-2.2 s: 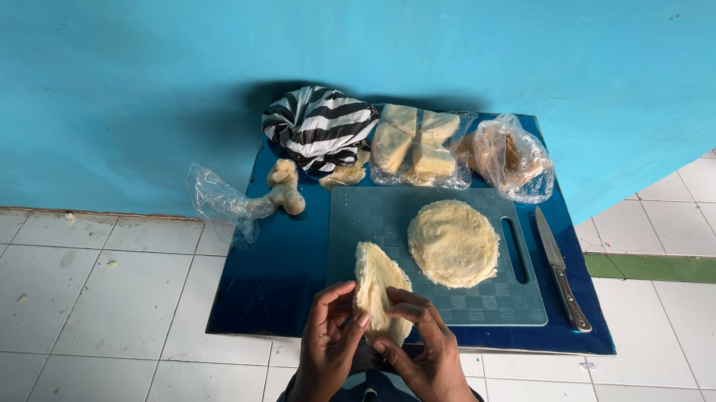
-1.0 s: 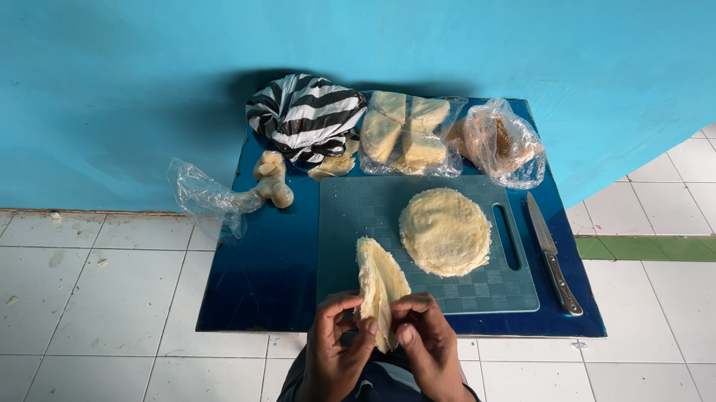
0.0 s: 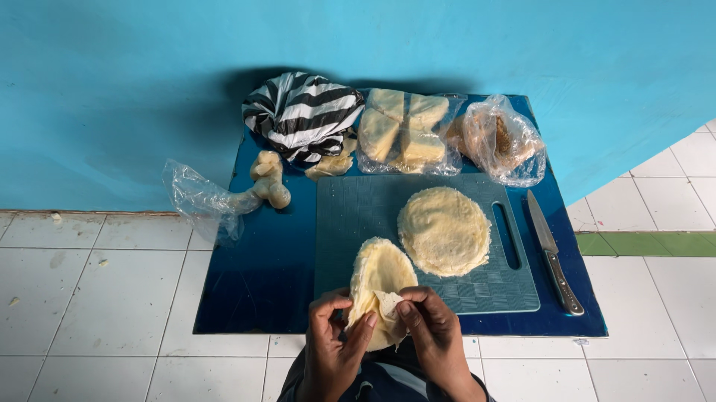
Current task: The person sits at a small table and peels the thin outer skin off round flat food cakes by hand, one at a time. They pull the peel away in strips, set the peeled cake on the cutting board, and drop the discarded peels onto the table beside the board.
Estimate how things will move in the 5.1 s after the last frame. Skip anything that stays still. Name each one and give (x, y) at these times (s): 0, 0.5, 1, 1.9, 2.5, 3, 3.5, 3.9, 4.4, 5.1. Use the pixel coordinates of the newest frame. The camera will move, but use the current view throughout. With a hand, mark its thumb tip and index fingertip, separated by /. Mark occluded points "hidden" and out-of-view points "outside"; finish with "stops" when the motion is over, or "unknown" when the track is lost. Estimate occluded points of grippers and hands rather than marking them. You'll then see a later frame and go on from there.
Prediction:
stack of round pastry wrappers: (379, 288) (385, 288) (374, 296) (369, 301) (371, 303) (358, 308) (348, 291) (353, 308) (354, 287) (310, 243)
thin pale pastry sheet: (388, 307) (395, 309) (397, 301) (393, 312) (401, 306) (425, 308) (434, 292) (432, 307) (396, 342) (430, 328)
left hand: (371, 321)/(347, 299) (384, 330)/(355, 310) (363, 321)/(335, 305) (365, 325)/(336, 309) (360, 329)/(326, 316) (328, 320)/(296, 296) (322, 303)/(288, 292) (327, 333)/(284, 318) (309, 297)/(265, 278) (271, 263)/(233, 253)
right hand: (403, 308)/(396, 304) (394, 320)/(392, 308) (422, 300)/(412, 296) (413, 303)/(402, 299) (414, 298)/(412, 294) (463, 281)/(455, 280) (486, 285)/(473, 274) (467, 291)/(455, 284) (416, 319)/(415, 274) (446, 305)/(441, 299)

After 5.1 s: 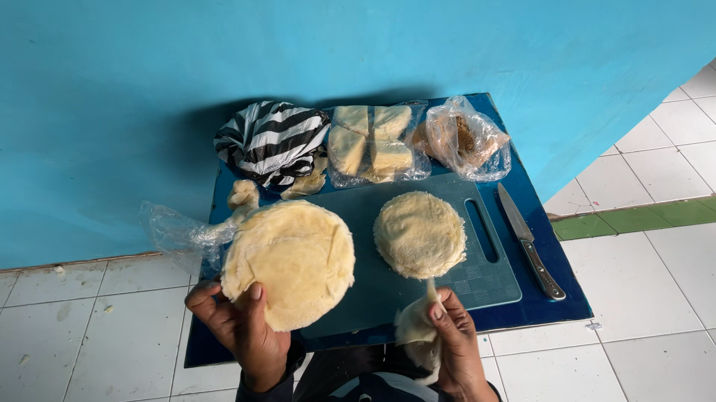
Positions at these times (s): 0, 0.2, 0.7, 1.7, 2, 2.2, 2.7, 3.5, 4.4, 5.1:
stack of round pastry wrappers: (290, 264) (289, 274) (300, 290) (313, 294) (330, 290) (331, 293) (335, 299) (328, 286) stops
thin pale pastry sheet: (420, 332) (430, 333) (533, 244) (416, 228) (417, 234) stops
torn ragged pastry sheet: hidden hidden hidden hidden hidden (342, 313) (378, 285) (418, 283) (380, 299) (379, 293)
left hand: (255, 287)/(216, 283) (257, 293)/(224, 289) (276, 298)/(251, 292) (293, 303)/(270, 295) (323, 319)/(298, 303) (328, 323)/(300, 306) (324, 323)/(297, 310) (319, 302)/(293, 278) (381, 323)/(385, 307) (338, 307)/(347, 297)
right hand: (436, 306)/(432, 301) (453, 303)/(440, 300) (547, 211)/(540, 208) (385, 269)/(393, 241) (334, 341)/(342, 300) (345, 325)/(351, 306) (405, 277)/(397, 278) (444, 280)/(433, 263) (389, 316)/(394, 297) (418, 294)/(411, 290)

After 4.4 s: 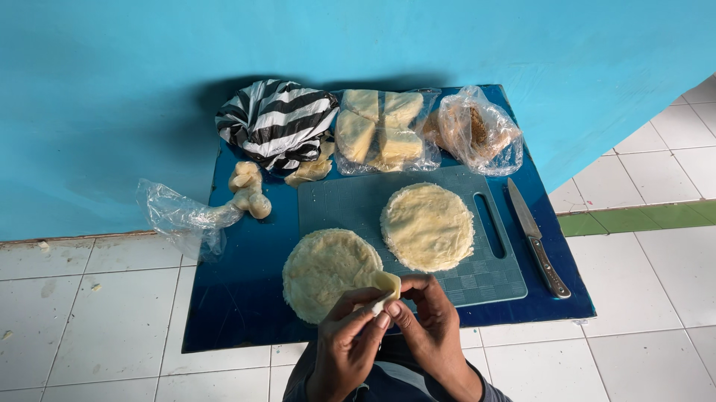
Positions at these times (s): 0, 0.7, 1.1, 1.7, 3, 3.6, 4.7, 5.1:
torn ragged pastry sheet: (383, 290) (381, 284) (380, 287) (377, 297) (363, 317) (353, 314) (320, 296) (316, 273)
left hand: (384, 314)/(388, 298) (339, 296)/(348, 286) (382, 312)/(364, 275) (364, 308)/(357, 282) (345, 321)/(350, 303) (336, 307)/(332, 300) (270, 290)/(277, 277) (287, 260)/(292, 243)
right hand: (391, 308)/(396, 288) (422, 286)/(414, 282) (412, 290)/(414, 279) (414, 300)/(412, 276) (384, 328)/(388, 289) (379, 330)/(389, 308) (438, 310)/(440, 300) (396, 269)/(388, 248)

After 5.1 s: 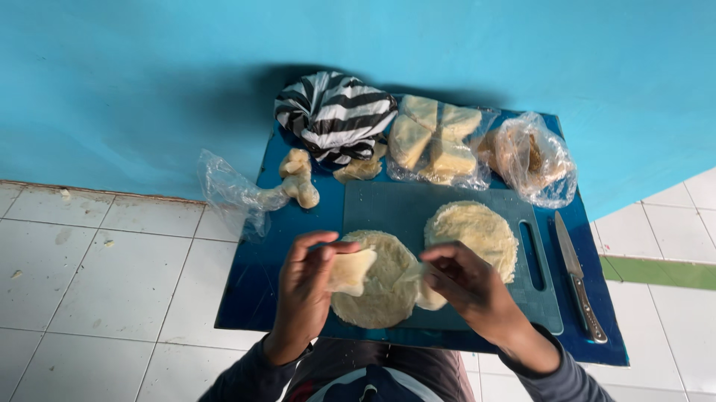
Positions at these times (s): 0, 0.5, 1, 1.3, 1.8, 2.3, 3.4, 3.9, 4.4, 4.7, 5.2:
stack of round pastry wrappers: (375, 278) (375, 278) (375, 278) (375, 278) (375, 278) (375, 288) (423, 249) (425, 261) (420, 266) (406, 258) (409, 269)
torn ragged pastry sheet: (356, 271) (394, 246) (509, 166) (471, 228) (404, 151) (367, 183) stops
thin pale pastry sheet: hidden hidden hidden hidden hidden hidden hidden hidden hidden (390, 290) (405, 286)
left hand: (326, 253)/(332, 237) (379, 218)/(385, 204) (375, 213)/(376, 206) (382, 232)/(381, 220) (379, 253)/(369, 233) (375, 283)/(359, 249) (387, 271)/(385, 258) (378, 297)/(375, 285) (371, 305)/(366, 290) (377, 305)/(351, 268) (381, 306)/(365, 280)
right hand: (430, 281)/(425, 258) (405, 252)/(398, 242) (519, 203)/(523, 196) (478, 249)/(483, 246) (417, 161)/(415, 152) (429, 261)/(422, 239) (394, 287)/(406, 266) (398, 296)/(400, 286) (400, 295)/(406, 292) (386, 300)/(399, 287) (385, 305)/(405, 270)

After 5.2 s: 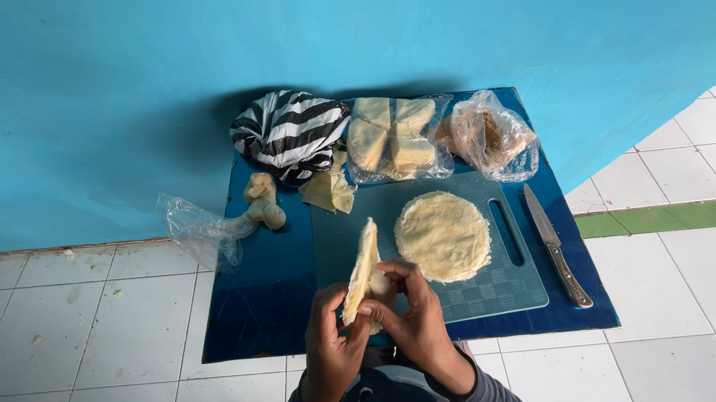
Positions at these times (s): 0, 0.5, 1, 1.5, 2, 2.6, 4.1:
stack of round pastry wrappers: (361, 274) (341, 290) (323, 300) (340, 310) (339, 313) (356, 298) (368, 292)
thin pale pastry sheet: (380, 287) (386, 293) (407, 296) (556, 203) (450, 228) (437, 233) (437, 233)
left hand: (367, 310)/(347, 287) (318, 318)/(306, 298) (287, 306)/(286, 281) (307, 307)/(305, 289) (307, 306)/(305, 290) (335, 323)/(324, 280) (361, 342)/(333, 298)
right hand: (369, 308)/(383, 270) (405, 278)/(400, 277) (449, 279)/(443, 279) (554, 208)/(550, 202) (457, 272)/(447, 250) (364, 353)/(365, 315) (374, 352)/(379, 331)

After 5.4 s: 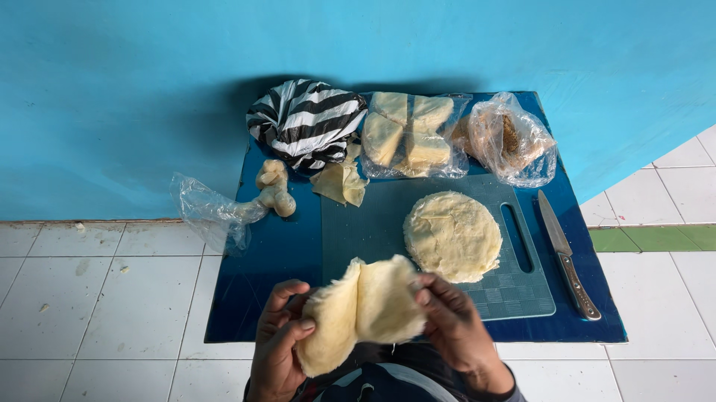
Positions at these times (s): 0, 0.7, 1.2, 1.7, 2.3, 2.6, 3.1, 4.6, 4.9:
stack of round pastry wrappers: (332, 320) (340, 294) (346, 280) stops
thin pale pastry sheet: (390, 299) (423, 304) (434, 253) (369, 303) (383, 287) (383, 275) (388, 284) (386, 308) (384, 311)
left hand: (308, 323)/(304, 284) (298, 289)/(292, 267) (316, 286)/(339, 264) (341, 288)/(354, 269) (371, 292)/(370, 264) (382, 301)/(376, 271) (385, 309)/(380, 288) (370, 304)/(368, 298) (369, 308)/(367, 301)
right hand: (424, 293)/(413, 282) (449, 299)/(447, 290) (418, 302)/(413, 292) (379, 339)/(380, 307) (393, 294)/(397, 275) (403, 307)/(402, 293) (397, 314)/(403, 305) (412, 305)/(419, 292) (398, 304)/(398, 298)

